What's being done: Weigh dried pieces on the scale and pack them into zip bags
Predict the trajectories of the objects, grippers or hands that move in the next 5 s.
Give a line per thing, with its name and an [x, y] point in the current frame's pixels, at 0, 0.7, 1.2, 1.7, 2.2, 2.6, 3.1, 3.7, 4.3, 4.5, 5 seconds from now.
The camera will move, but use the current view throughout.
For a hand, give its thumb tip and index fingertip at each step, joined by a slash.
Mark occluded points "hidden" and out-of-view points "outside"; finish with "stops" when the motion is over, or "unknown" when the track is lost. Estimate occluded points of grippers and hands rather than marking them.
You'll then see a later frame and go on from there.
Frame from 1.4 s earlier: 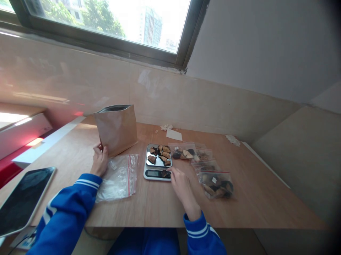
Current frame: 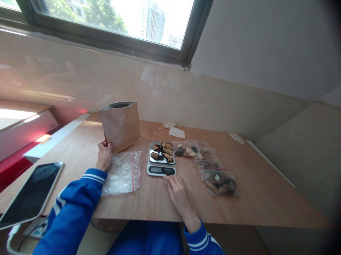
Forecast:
clear zip bag with red seal: [124, 172] [124, 172] [124, 172] [124, 169] [140, 166] [134, 156] [144, 148] [141, 147] stops
small dark dried piece: [168, 174] [168, 177] [166, 177] [192, 175] stops
left hand: [110, 144]/[107, 141] [108, 147]/[101, 141] [129, 163]/[124, 168] [134, 171]/[128, 175] [145, 178]/[142, 184] [129, 160]/[126, 168] [142, 146]/[140, 153] [139, 149]/[138, 155] [139, 148]/[139, 154] [139, 148]/[139, 154] [143, 151]/[141, 157]
right hand: [171, 183]/[163, 179] [172, 189]/[167, 180] [169, 182]/[169, 180] [190, 173]/[191, 170] [150, 171]/[147, 179] [160, 166]/[157, 166] [166, 158]/[165, 151] [166, 153]/[166, 152] [167, 153]/[168, 152] [170, 150]/[171, 150] [150, 134]/[150, 137]

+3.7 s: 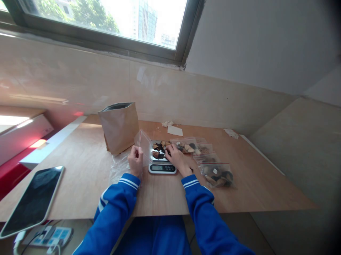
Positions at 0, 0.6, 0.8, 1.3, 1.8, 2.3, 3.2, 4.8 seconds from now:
batch of brown dried pieces: [160, 149] [160, 149] [160, 149] [160, 149] [160, 149] [160, 148] [162, 138] [138, 146]
left hand: [140, 149]/[140, 155] [140, 148]/[140, 154] [140, 148]/[140, 154] [144, 150]/[143, 156] [140, 149]/[141, 155] [136, 148]/[137, 155] [137, 147]/[138, 154] [133, 145]/[135, 152]
right hand: [167, 151]/[166, 150] [167, 151]/[168, 150] [169, 148]/[170, 148] [150, 134]/[150, 136] [157, 138]/[154, 142] [153, 152]/[153, 148] [164, 131]/[160, 133] [162, 145]/[164, 149]

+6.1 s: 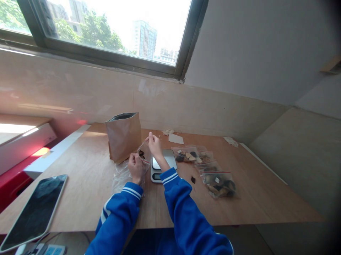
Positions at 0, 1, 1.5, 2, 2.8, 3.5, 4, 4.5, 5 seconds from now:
clear zip bag with red seal: [143, 154] [146, 159] [167, 167] [166, 171] [166, 171] [165, 170] [167, 154] [165, 157] [165, 158]
batch of brown dried pieces: [141, 154] [157, 165] [166, 171] [165, 175] [165, 175] [164, 174] [165, 158] [164, 159] [164, 161]
left hand: [137, 154]/[139, 159] [147, 162]/[147, 166] [153, 157]/[151, 152] [155, 159]/[154, 160] [154, 159]/[153, 161] [155, 159]/[154, 159] [157, 146]/[156, 148] [155, 148]/[154, 149] [156, 148]/[154, 151]
right hand: [150, 131]/[146, 141] [155, 158]/[150, 157] [182, 159]/[175, 160] [182, 162]/[178, 166] [184, 163]/[180, 166] [179, 164]/[176, 164] [182, 146]/[179, 147] [178, 149]/[175, 151] [177, 149]/[176, 153]

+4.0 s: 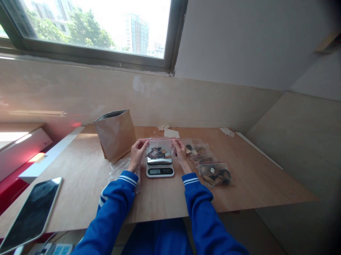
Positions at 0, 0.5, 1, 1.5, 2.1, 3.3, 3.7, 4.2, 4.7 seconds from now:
clear zip bag with red seal: [159, 149] [159, 152] [159, 153] [159, 153] [158, 154] [156, 154] stops
right hand: [174, 141]/[172, 142] [171, 144]/[169, 146] [171, 144]/[171, 148] [170, 144]/[172, 148] [168, 145]/[169, 149] [160, 144]/[161, 138] [151, 144]/[151, 146] stops

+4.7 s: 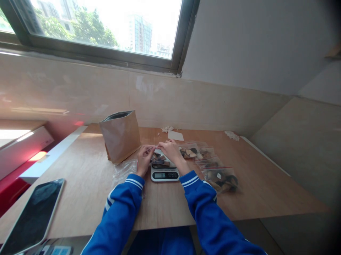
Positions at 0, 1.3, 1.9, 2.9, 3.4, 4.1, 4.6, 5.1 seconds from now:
clear zip bag with red seal: [160, 157] [161, 157] [166, 150] [189, 153] stops
small dark dried piece: [195, 177] [195, 177] [195, 177] [195, 177] [195, 177] [193, 172] [167, 153] [167, 153]
batch of brown dried pieces: [160, 160] [160, 160] [165, 152] [189, 158] [186, 159] [189, 158] stops
left hand: [155, 149]/[155, 148] [144, 145]/[150, 149] [149, 145]/[149, 140] [144, 145]/[147, 148] [142, 147]/[144, 150] [142, 147]/[143, 149] [143, 146]/[145, 150] [129, 120]/[128, 109]
right hand: [157, 147]/[159, 149] [172, 147]/[169, 150] [174, 146]/[172, 148] [206, 138]/[199, 149] [187, 156]/[186, 151] [191, 170]/[186, 168] [185, 159]/[180, 157] [188, 165]/[182, 159]

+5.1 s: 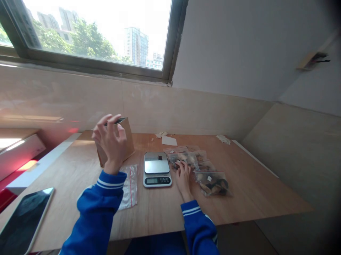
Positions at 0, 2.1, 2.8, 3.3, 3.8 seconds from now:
brown paper pouch with red label: [120, 142] [131, 161] [138, 154] [132, 151] [134, 152]
handful of dark dried pieces: hidden hidden [152, 155] [156, 158] [157, 161]
left hand: [120, 127]/[120, 117] [127, 171]/[129, 168] [127, 153]/[128, 152] [121, 151]/[122, 150] [121, 153]/[121, 152]

